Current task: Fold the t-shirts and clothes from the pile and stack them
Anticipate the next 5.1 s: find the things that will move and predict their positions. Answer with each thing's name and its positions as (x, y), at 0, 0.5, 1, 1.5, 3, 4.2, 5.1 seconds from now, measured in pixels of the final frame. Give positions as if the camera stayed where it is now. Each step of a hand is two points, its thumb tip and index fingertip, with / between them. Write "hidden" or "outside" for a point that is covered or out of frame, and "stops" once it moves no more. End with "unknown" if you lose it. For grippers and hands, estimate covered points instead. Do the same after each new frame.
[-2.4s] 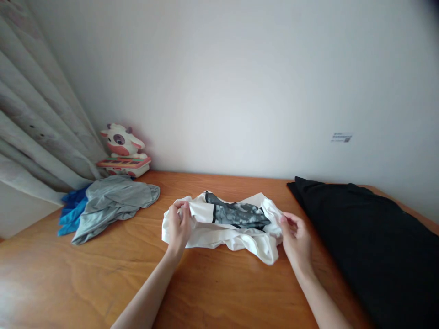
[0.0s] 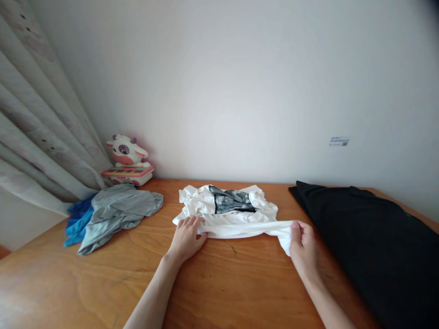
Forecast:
white t-shirt with dark graphic print: (232, 210) (234, 213) (234, 212) (235, 208) (237, 228) (238, 232) (240, 239)
left hand: (202, 230)/(205, 224) (177, 218)/(182, 213) (180, 215)/(186, 210) (172, 208)/(181, 202) (167, 222)/(171, 234) (162, 226)/(164, 238) (145, 294)/(139, 283)
right hand: (293, 223)/(292, 224) (302, 230)/(309, 220) (303, 227)/(300, 236) unknown

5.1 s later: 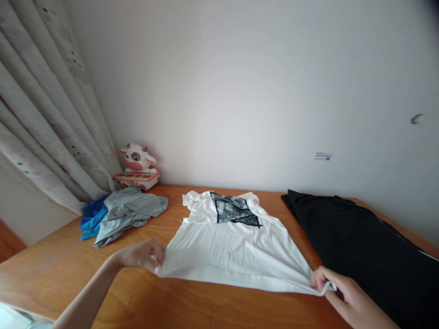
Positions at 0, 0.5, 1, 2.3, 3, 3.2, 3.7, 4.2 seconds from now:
white t-shirt with dark graphic print: (237, 233) (236, 236) (236, 236) (233, 250) (238, 259) (243, 266) (238, 264) (233, 259)
left hand: (160, 272)/(155, 265) (178, 246)/(184, 239) (188, 234)/(188, 236) (203, 254)/(193, 254) (235, 242)/(234, 228) (238, 252)/(236, 235) (229, 222)/(229, 227) (221, 218)/(222, 217)
right hand: (321, 288)/(325, 295) (296, 260)/(287, 249) (299, 254)/(297, 255) (296, 294)/(306, 297) (265, 227)/(259, 219) (271, 233)/(268, 225) (275, 227)/(278, 230) (255, 234)/(258, 226)

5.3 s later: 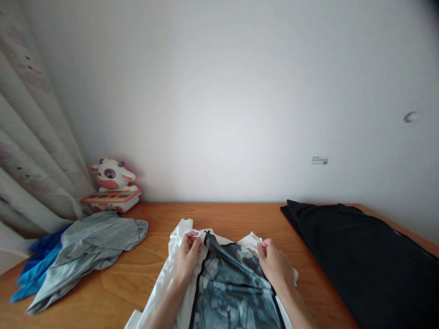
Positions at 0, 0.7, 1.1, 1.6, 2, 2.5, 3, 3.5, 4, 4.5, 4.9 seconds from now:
white t-shirt with dark graphic print: (232, 291) (237, 310) (239, 318) (240, 322) (238, 324) (238, 326) (241, 328) outside (237, 328) outside outside
left hand: (200, 237)/(197, 235) (198, 247)/(202, 239) (196, 250)/(198, 263) (199, 258)/(203, 251) (199, 245)/(198, 247) (202, 247)/(201, 249) (201, 242)/(200, 241) (190, 247)/(186, 269) (140, 244)/(145, 245) (195, 251)/(194, 238) (194, 250)/(194, 247)
right hand: (261, 244)/(262, 249) (317, 241)/(320, 247) (300, 237)/(304, 238) (268, 255)/(270, 233) (268, 256)/(266, 260) (262, 260)/(255, 246) (287, 239)/(291, 237) (292, 245)/(290, 249) (299, 237)/(293, 235) (292, 238)/(288, 240) (286, 239)/(285, 237)

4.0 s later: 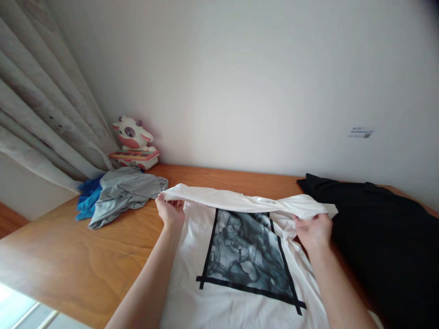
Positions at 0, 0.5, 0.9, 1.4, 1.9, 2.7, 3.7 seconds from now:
left hand: (163, 193)/(167, 194) (210, 205)/(209, 194) (209, 204)/(209, 202) (212, 219)/(221, 209) (225, 211)/(220, 211) (205, 206)/(204, 205) (212, 198)/(212, 194)
right hand: (315, 204)/(308, 203) (307, 205)/(302, 206) (301, 205)/(299, 203) (310, 202)/(300, 202) (303, 203)/(304, 208) (292, 209)/(296, 208) (292, 212)/(285, 207)

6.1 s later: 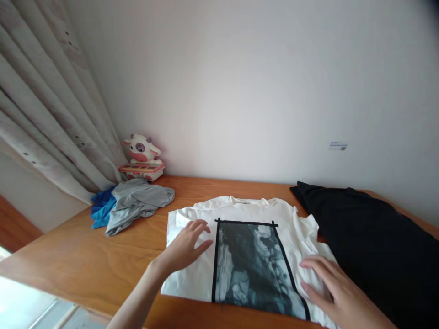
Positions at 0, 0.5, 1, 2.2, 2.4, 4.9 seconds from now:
white t-shirt with dark graphic print: (250, 270) (250, 270) (251, 273) (249, 263) (250, 260) (244, 270)
left hand: (209, 239)/(209, 235) (223, 232)/(219, 237) (221, 207)/(221, 207) (225, 199)/(222, 195) (221, 194)/(223, 192) (247, 227)/(244, 216)
right hand: (304, 280)/(299, 269) (289, 256)/(293, 262) (270, 214)/(271, 217) (266, 213)/(265, 209) (267, 212)/(264, 209) (318, 233)/(329, 240)

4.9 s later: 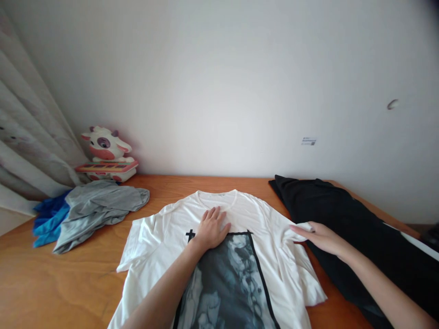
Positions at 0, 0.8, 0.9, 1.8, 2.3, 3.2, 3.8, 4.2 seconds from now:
white t-shirt with dark graphic print: (223, 274) (222, 273) (221, 271) (217, 262) (217, 259) (219, 264) (216, 266) (217, 267)
left hand: (228, 225)/(226, 214) (228, 222)/(226, 212) (237, 220)/(234, 210) (269, 213)/(278, 210) (266, 204)/(270, 204) (263, 202)/(262, 202) (265, 208)/(261, 201) (253, 206)/(255, 200)
right hand: (293, 224)/(302, 230) (307, 238)/(314, 246) (308, 237)/(313, 243) (307, 240)/(300, 235) (312, 243)/(303, 227) (283, 260)/(287, 242) (296, 271)/(285, 255) (284, 268)/(278, 263)

